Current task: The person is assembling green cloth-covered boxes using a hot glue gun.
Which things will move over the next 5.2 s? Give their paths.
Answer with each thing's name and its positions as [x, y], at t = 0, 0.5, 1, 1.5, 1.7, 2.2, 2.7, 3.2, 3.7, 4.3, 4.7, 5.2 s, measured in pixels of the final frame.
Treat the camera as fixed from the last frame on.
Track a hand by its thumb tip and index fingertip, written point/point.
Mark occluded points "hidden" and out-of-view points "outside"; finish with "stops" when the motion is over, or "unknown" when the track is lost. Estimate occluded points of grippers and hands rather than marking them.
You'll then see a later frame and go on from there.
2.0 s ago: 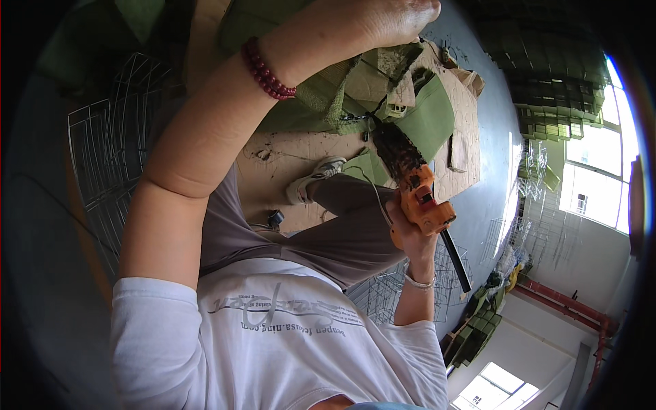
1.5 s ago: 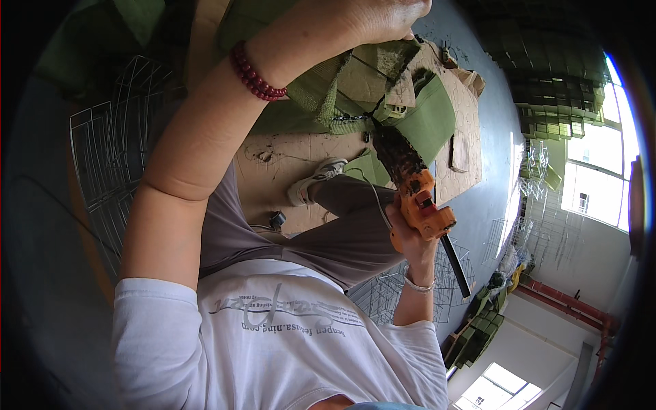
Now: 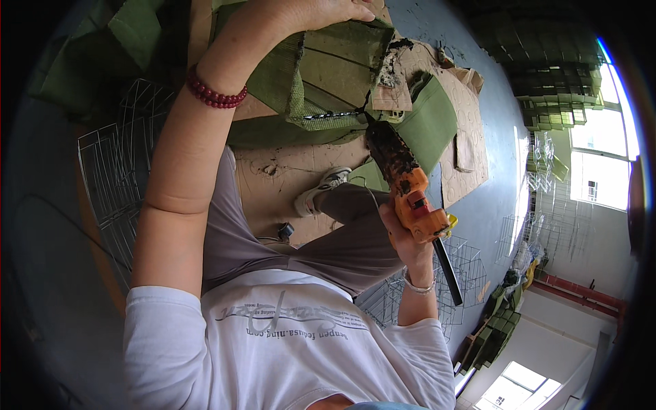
orange hot glue gun: [410, 184] [447, 144] [453, 115] [411, 76] [399, 73] [433, 73] stops
green cloth-covered wire box: [323, 74] [278, 22] [266, 2] outside outside outside [318, 26] [318, 26] [316, 22] [321, 19] [317, 20] [320, 26]
left hand: [368, 11]/outside outside outside outside outside outside outside [245, 23]/[257, 11] [271, 48]/[291, 35] [275, 38]/[298, 22] [287, 20]/[294, 11] [266, 64]/[286, 50]
right hand: [375, 214]/[394, 195] [417, 165]/[409, 140] [437, 131]/[414, 112] [393, 76]/[378, 72] [376, 74]/[356, 76] [336, 57]/[328, 56] [356, 70]/[362, 53] [361, 76]/[369, 57] [324, 75]/[327, 43] [311, 66]/[317, 31] [310, 44]/[313, 23] [360, 60]/[356, 44]

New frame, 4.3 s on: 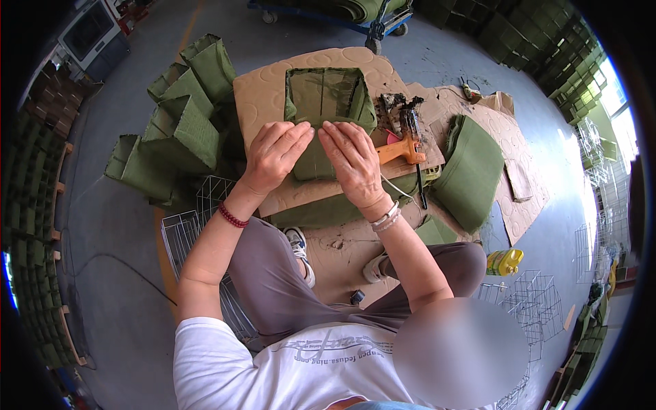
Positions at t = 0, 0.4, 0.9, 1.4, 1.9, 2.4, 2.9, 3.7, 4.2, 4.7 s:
green cloth-covered wire box: [328, 119] [325, 121] [328, 126] [331, 124] [332, 127] [330, 126] [324, 125] [322, 122] [315, 125] [307, 123]
left hand: [300, 144]/[311, 129] [304, 128]/[304, 122] [298, 166]/[306, 155] [307, 151]/[317, 139] [321, 157]/[321, 143] [302, 138]/[309, 126] [302, 146]/[315, 120] [324, 147]/[326, 130] [287, 139]/[291, 128] [311, 136]/[320, 123]
right hand: [331, 159]/[325, 133] [325, 142]/[321, 127] [362, 144]/[356, 133] [339, 164]/[331, 136] [341, 152]/[342, 148] [320, 153]/[326, 141] [328, 159]/[330, 140] [350, 137]/[343, 119] [333, 130]/[327, 120] [367, 139]/[359, 124]

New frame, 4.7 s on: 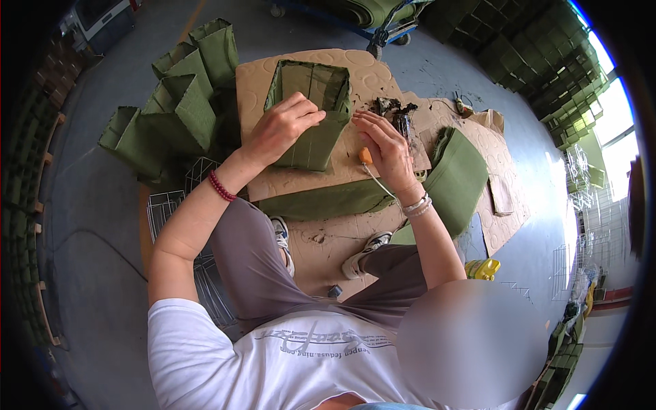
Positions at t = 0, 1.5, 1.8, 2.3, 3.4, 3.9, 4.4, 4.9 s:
green cloth-covered wire box: [309, 113] [295, 119] [292, 117] [298, 118] [281, 121] [282, 122] [311, 156] [320, 176]
left hand: [312, 125]/[322, 114] [293, 130]/[297, 116] [294, 135]/[301, 126] [299, 131]/[300, 119] [286, 152]/[287, 140] [281, 151]/[281, 138] [298, 220]/[301, 207] [301, 242]/[303, 231]
right hand: [364, 134]/[358, 119] [330, 141]/[317, 126] [314, 144]/[311, 132] [340, 143]/[334, 125] [325, 133]/[309, 124] [309, 139]/[299, 126] [338, 202]/[331, 191] [343, 227]/[337, 213]

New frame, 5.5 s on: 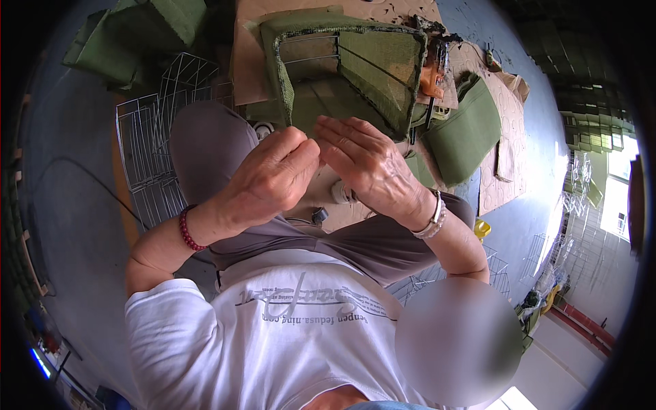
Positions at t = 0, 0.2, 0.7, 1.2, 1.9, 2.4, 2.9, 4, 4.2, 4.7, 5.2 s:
green cloth-covered wire box: [346, 82] [343, 80] [337, 67] [338, 45] [322, 15] [316, 20] [310, 9] [310, 17] [319, 15] [310, 17] [313, 9]
left hand: [303, 165]/[307, 153] [303, 164]/[307, 151] [296, 148]/[303, 137] [302, 114]/[305, 101] [295, 63]/[318, 42] [278, 41]/[288, 18] [287, 40]/[292, 26] [288, 47]/[290, 37] [291, 40]/[301, 25] [292, 29]/[288, 22] [295, 14]/[299, 4]
right hand: [338, 166]/[322, 132] [351, 158]/[340, 117] [335, 153]/[331, 123] [344, 109]/[339, 82] [386, 64]/[372, 33] [346, 64]/[342, 41] [327, 53]/[329, 41] [323, 60]/[321, 49] [334, 55]/[327, 35] [336, 47]/[326, 34] [335, 21]/[330, 10]

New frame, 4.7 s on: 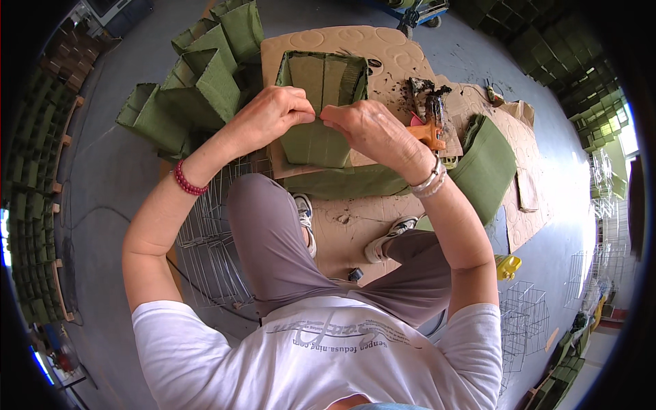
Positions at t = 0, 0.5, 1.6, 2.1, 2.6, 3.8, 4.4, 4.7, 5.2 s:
green cloth-covered wire box: [321, 108] [322, 101] [336, 97] [338, 94] [323, 93] [336, 115] [333, 132] [329, 143] [333, 143]
left hand: [310, 119]/[307, 113] [311, 106]/[312, 98] [316, 116]/[317, 107] [319, 93]/[321, 81] [343, 112]/[338, 100] [330, 168]/[334, 157] [333, 190]/[333, 183] [325, 191]/[333, 172] [313, 105]/[319, 86]
right hand: [343, 128]/[334, 120] [339, 108]/[333, 101] [336, 119]/[337, 114] [351, 109]/[346, 102] [362, 110]/[355, 96] [357, 166]/[358, 165] [349, 189]/[351, 178] [360, 202]/[357, 189] [351, 198]/[342, 178]

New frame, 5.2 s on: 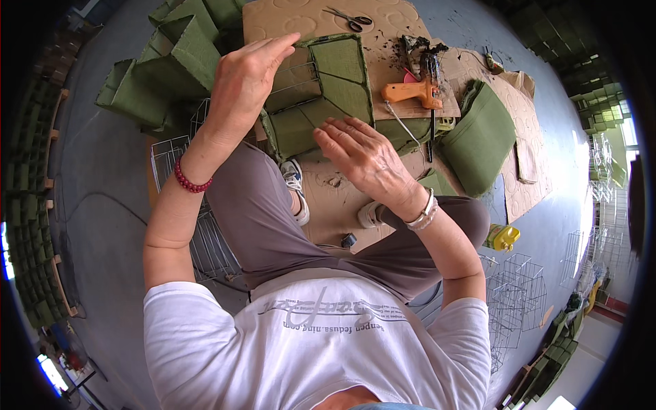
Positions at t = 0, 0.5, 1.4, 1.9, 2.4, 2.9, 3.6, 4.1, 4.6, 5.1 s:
green cloth-covered wire box: [313, 95] [315, 89] [311, 78] [301, 72] [306, 79] [311, 84] [308, 77] [304, 69] [296, 76] [292, 52]
left hand: [288, 55]/[294, 35] [286, 47]/[290, 34] [291, 33]/[280, 31] [298, 28]/[280, 29] [289, 28]/[274, 33] [296, 32]/[284, 31] [295, 28]/[278, 32] [274, 29]/[275, 22] [259, 38]/[261, 15] [251, 43]/[239, 27]
right hand: [336, 155]/[325, 133] [311, 162]/[304, 144] [355, 68]/[359, 68] [340, 41]/[346, 43] [320, 26]/[316, 17] [322, 31]/[316, 22] [332, 27]/[319, 17] [325, 20]/[313, 11] [285, 28]/[280, 18] [293, 11]/[300, 6]

